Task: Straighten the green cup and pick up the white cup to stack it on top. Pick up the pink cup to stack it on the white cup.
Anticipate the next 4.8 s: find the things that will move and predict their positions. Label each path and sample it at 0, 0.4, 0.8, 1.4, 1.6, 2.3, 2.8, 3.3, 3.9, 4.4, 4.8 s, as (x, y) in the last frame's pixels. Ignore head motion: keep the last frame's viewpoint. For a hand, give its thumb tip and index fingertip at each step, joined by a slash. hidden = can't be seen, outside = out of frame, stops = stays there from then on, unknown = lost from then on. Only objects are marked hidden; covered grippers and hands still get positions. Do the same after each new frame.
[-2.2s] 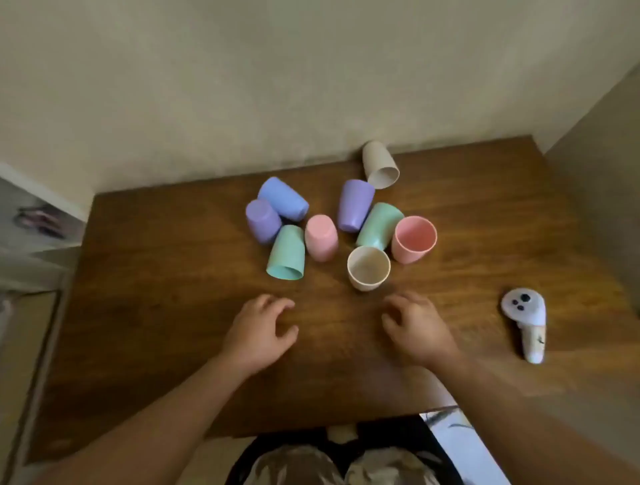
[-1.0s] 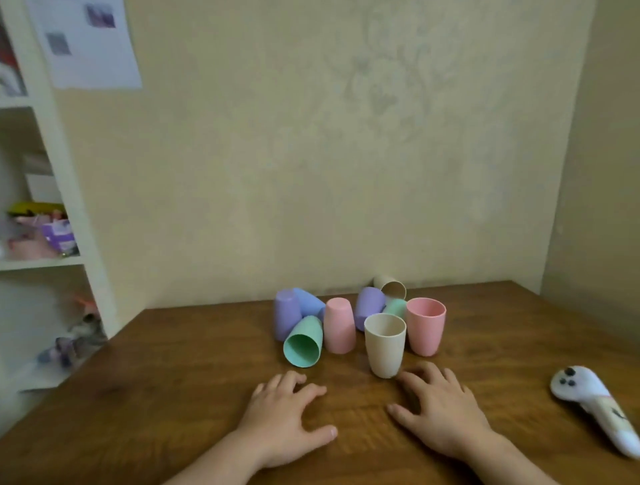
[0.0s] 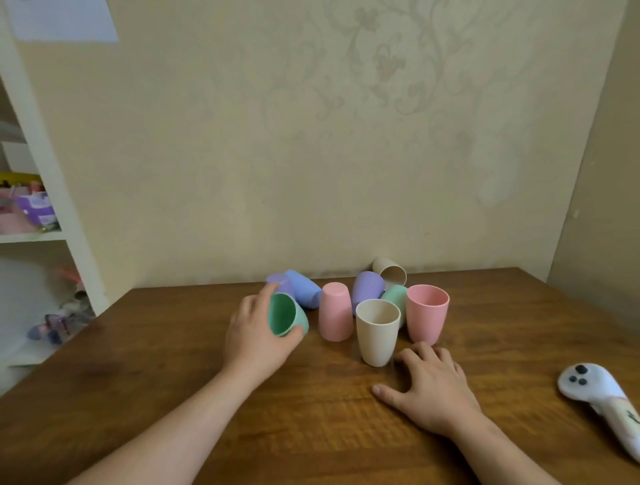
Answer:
green plastic cup: (287, 315) (296, 338) (298, 335) (298, 337) (297, 335) (288, 347) (296, 348) (300, 348) (305, 353) (311, 356) (311, 360)
white plastic cup: (378, 332) (378, 332) (378, 332) (372, 329) (354, 279) (299, 308) (302, 307) (302, 307) (305, 305) (308, 308) (301, 316)
pink plastic cup: (427, 313) (427, 313) (427, 313) (427, 313) (427, 313) (427, 313) (427, 313) (420, 317) (422, 325) (413, 290) (309, 280)
left hand: (298, 329)/(276, 285) (312, 341)/(275, 288) (325, 369)/(289, 313) (314, 357)/(289, 310) (314, 357)/(290, 309) (314, 359)/(289, 311) (314, 352)/(278, 299) (316, 351)/(278, 301) (332, 321)/(309, 293) (336, 323)/(314, 304) (336, 321)/(319, 304)
right hand: (373, 384)/(392, 361) (374, 384)/(392, 359) (367, 386)/(403, 363) (348, 329)/(394, 289) (335, 272)/(372, 253) (278, 329)/(306, 282) (354, 307)/(353, 260) (409, 317)/(423, 288) (408, 329)/(431, 287) (392, 281)/(431, 256) (290, 300)/(314, 257)

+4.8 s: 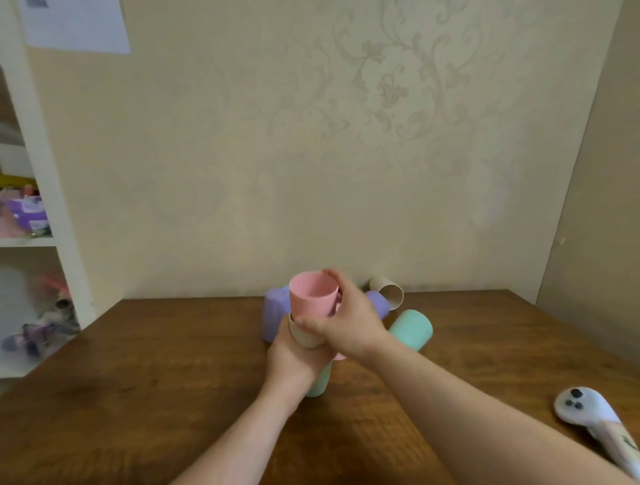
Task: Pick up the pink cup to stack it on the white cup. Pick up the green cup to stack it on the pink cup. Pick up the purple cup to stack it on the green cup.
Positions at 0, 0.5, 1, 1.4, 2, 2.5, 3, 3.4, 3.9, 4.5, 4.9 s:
green plastic cup: (319, 380) (323, 380) (325, 379) (327, 379) (332, 367) stops
white plastic cup: (305, 334) (313, 335) (313, 335) (314, 335) (330, 338) (330, 338) (336, 337) (328, 330) (329, 331) (338, 337) (338, 337)
pink plastic cup: (314, 297) (315, 303) (315, 303) (315, 303) (317, 303) (327, 304) (322, 314) (327, 313) (327, 313) (339, 315) (345, 314)
green plastic cup: (410, 331) (410, 331) (425, 347) (412, 335) (408, 326) (344, 240) (331, 278) stops
purple plastic cup: (377, 304) (377, 304) (377, 304) (377, 304) (377, 304) (377, 304) (377, 304) (384, 335) (395, 339) (396, 344) (392, 347)
left hand: (339, 339)/(322, 321) (344, 343)/(314, 320) (341, 341)/(310, 317) (342, 342)/(309, 315) (340, 319)/(321, 298) (354, 314)/(335, 296) (352, 315)/(343, 300) (350, 340)/(331, 312) (354, 336)/(329, 306) (353, 296)/(317, 261) (354, 281)/(328, 272)
right hand: (296, 317)/(320, 275) (364, 312)/(392, 277) (408, 326)/(440, 331) (397, 347)/(418, 311) (395, 336)/(419, 294) (327, 256)/(355, 203) (315, 306)/(336, 253) (391, 350)/(391, 301) (387, 357)/(410, 316) (377, 352)/(400, 320) (371, 354)/(396, 322)

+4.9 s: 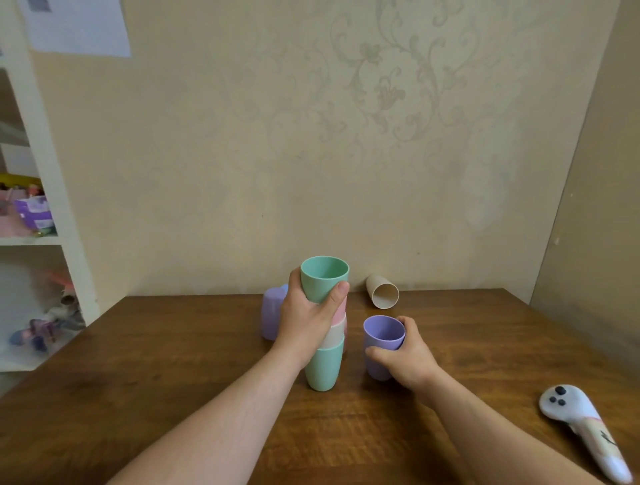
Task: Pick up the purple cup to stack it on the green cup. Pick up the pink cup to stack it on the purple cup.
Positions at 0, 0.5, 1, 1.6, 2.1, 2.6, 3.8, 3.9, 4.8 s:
green plastic cup: (323, 367) (323, 367) (323, 367) (342, 365) (387, 345) (384, 343) (385, 348) (385, 349) (358, 347)
white plastic cup: (332, 337) (332, 337) (327, 334) (346, 337) (385, 320) (383, 319) (383, 324) (384, 325) (360, 323)
pink plastic cup: (338, 314) (338, 316) (323, 312) (346, 314) (386, 298) (383, 300) (382, 304) (383, 305) (357, 300)
green plastic cup: (324, 279) (324, 280) (319, 289) (346, 289) (386, 275) (384, 277) (383, 281) (384, 282) (356, 278)
purple plastic cup: (383, 346) (339, 217) (322, 251) (348, 254) (392, 244) (388, 245) (392, 254) (393, 255) (358, 251)
pink plastic cup: hidden hidden hidden hidden (341, 345) (337, 338) (395, 219) (395, 219) (359, 220)
left hand: (347, 283)/(323, 274) (348, 292)/(323, 276) (345, 324)/(335, 297) (358, 392)/(338, 339) (346, 332)/(358, 316) (317, 337)/(332, 313) (412, 235)/(393, 216) (416, 235)/(391, 217) (375, 312)/(353, 267)
right hand: (364, 352)/(389, 321) (324, 212)/(348, 191) (306, 268)/(321, 243) (329, 361)/(345, 321) (364, 339)/(385, 309) (362, 343)/(382, 310) (360, 352)/(392, 312) (361, 352)/(389, 314) (334, 350)/(360, 310)

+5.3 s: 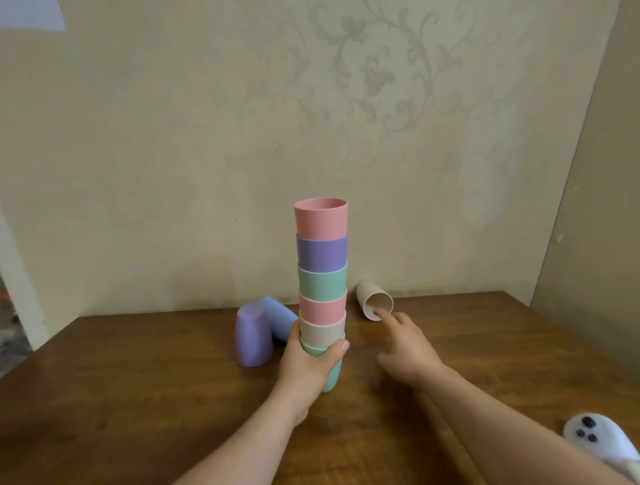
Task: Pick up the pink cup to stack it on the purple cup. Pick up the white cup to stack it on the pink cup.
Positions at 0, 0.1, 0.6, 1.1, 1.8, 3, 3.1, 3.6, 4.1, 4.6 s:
green plastic cup: (328, 370) (330, 363) (334, 352) (325, 376) (309, 421) (309, 421) (309, 421) (312, 429) (350, 376) (348, 367)
white plastic cup: (323, 334) (325, 330) (330, 322) (320, 340) (311, 379) (311, 379) (311, 379) (307, 382) (351, 348) (348, 340)
pink plastic cup: (323, 310) (326, 307) (331, 301) (320, 315) (314, 349) (312, 349) (312, 349) (310, 347) (351, 323) (348, 316)
green plastic cup: (323, 284) (326, 282) (331, 277) (320, 288) (311, 315) (321, 317) (321, 317) (311, 314) (351, 296) (348, 289)
purple plastic cup: (322, 254) (326, 253) (331, 248) (320, 257) (311, 277) (316, 279) (309, 275) (312, 279) (352, 266) (347, 260)
pink plastic cup: (321, 219) (325, 218) (331, 214) (320, 221) (310, 235) (308, 243) (299, 244) (313, 242) (352, 234) (347, 228)
white plastic cup: (374, 301) (374, 301) (370, 301) (385, 336) (386, 367) (300, 182) (300, 197) (312, 200) (351, 195) (347, 192)
left hand: (347, 345)/(322, 318) (349, 341)/(323, 316) (353, 334)/(328, 309) (349, 350)/(319, 323) (336, 337)/(282, 285) (339, 256)/(310, 236) (336, 268)/(308, 240) (339, 403)/(321, 349) (281, 373)/(290, 367) (247, 340)/(269, 324)
right hand: (384, 355)/(378, 309) (385, 329)/(386, 293) (356, 325)/(360, 306) (384, 350)/(395, 303) (364, 376)/(407, 335) (265, 182)/(307, 154) (266, 209)/(303, 178) (289, 353)/(310, 301) (329, 380)/(351, 332) (326, 371)/(356, 324)

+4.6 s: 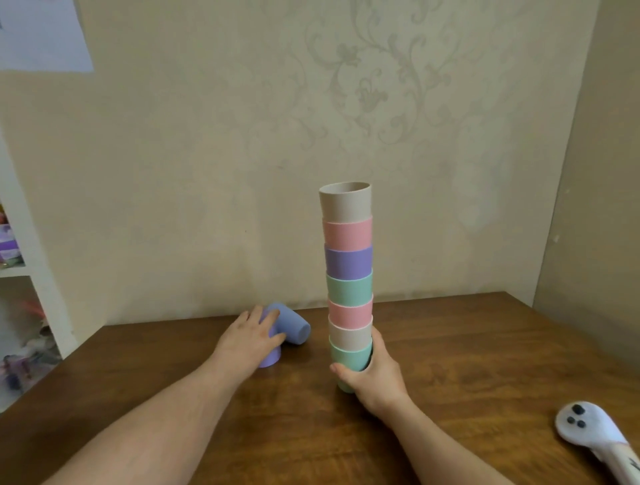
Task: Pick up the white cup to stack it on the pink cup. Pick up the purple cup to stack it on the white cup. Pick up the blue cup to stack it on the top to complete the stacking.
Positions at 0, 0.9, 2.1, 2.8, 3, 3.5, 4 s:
green plastic cup: (351, 362) (351, 363) (352, 369) (348, 363) (344, 352) stops
white plastic cup: (346, 202) (348, 200) (356, 211) (347, 210) (344, 203) stops
purple plastic cup: (268, 345) (253, 304) (355, 166) (347, 175) (344, 171) stops
blue plastic cup: (290, 324) (290, 324) (290, 324) (290, 324) (290, 324) (284, 328) (272, 322)
left hand: (259, 341)/(279, 326) (278, 303)/(254, 296) (366, 186)/(336, 134) (305, 253)/(308, 229) (260, 320)/(290, 296) (284, 299)/(246, 302) (289, 333)/(248, 297)

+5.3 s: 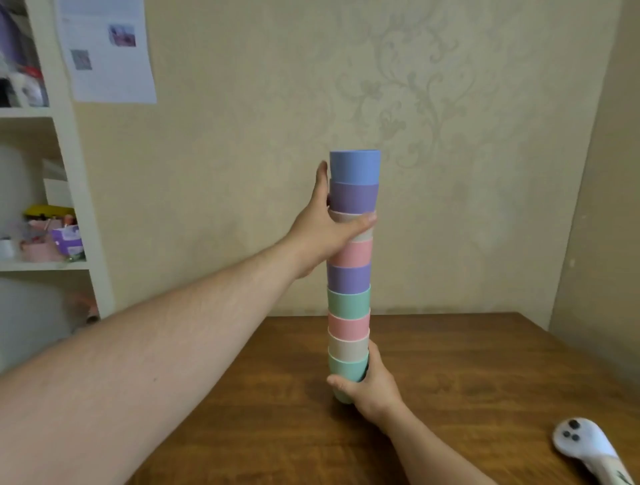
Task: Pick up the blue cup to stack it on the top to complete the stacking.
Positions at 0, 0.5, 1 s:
green plastic cup: (347, 375) (345, 372) (331, 352)
white plastic cup: (348, 349) (345, 343) (332, 323)
pink plastic cup: (349, 328) (346, 324) (333, 305)
green plastic cup: (349, 304) (346, 301) (332, 284)
purple plastic cup: (349, 279) (346, 276) (332, 262)
pink plastic cup: (351, 253) (346, 251) (333, 239)
white plastic cup: (353, 226) (348, 223) (334, 215)
purple plastic cup: (354, 198) (350, 195) (336, 191)
blue plastic cup: (355, 167) (351, 165) (335, 166)
left hand: (374, 216)/(319, 161) (353, 355)/(336, 316) (340, 336)/(320, 305)
right hand: (327, 379)/(355, 339) (334, 369)/(353, 336) (326, 343)/(338, 316)

